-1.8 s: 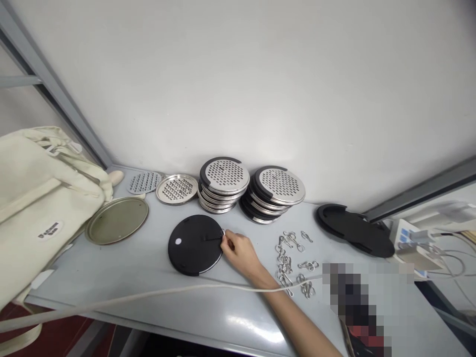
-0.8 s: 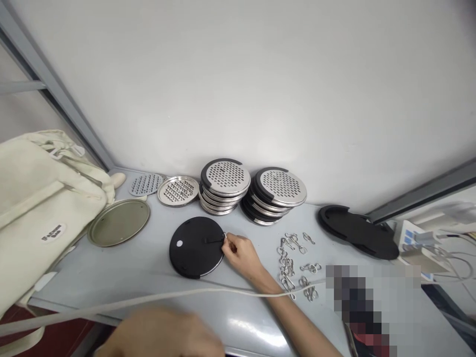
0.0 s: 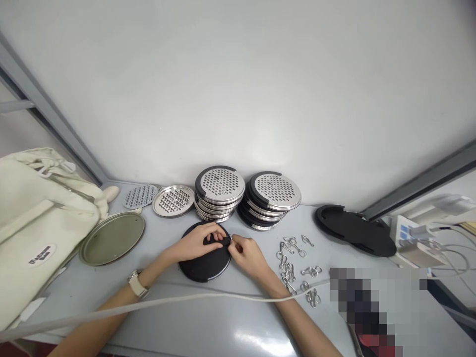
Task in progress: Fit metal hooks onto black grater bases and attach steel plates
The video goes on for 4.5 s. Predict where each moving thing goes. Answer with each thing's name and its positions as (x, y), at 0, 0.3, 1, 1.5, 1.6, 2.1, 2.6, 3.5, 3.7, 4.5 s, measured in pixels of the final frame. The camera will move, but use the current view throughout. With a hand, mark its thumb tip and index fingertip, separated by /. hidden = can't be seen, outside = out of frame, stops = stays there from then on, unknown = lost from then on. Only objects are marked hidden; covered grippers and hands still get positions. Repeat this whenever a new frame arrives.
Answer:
left hand: (222, 246)/(226, 240) (220, 246)/(224, 234) (219, 238)/(222, 227) (219, 234)/(223, 231) (219, 235)/(223, 232) (221, 247)/(225, 237) (221, 247)/(223, 239) (220, 252)/(226, 244) stops

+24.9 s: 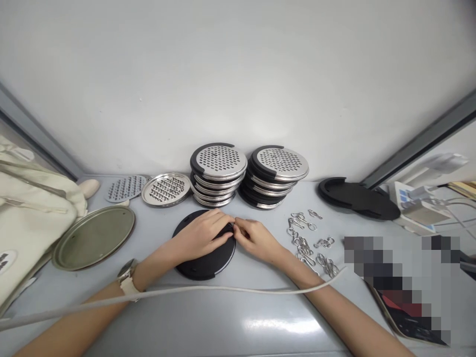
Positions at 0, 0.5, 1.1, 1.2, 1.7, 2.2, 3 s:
right hand: (235, 228)/(236, 236) (236, 229)/(237, 237) (235, 229)/(236, 236) (235, 228)/(235, 236) (235, 227)/(230, 233) (235, 227)/(227, 229) (235, 227)/(232, 234)

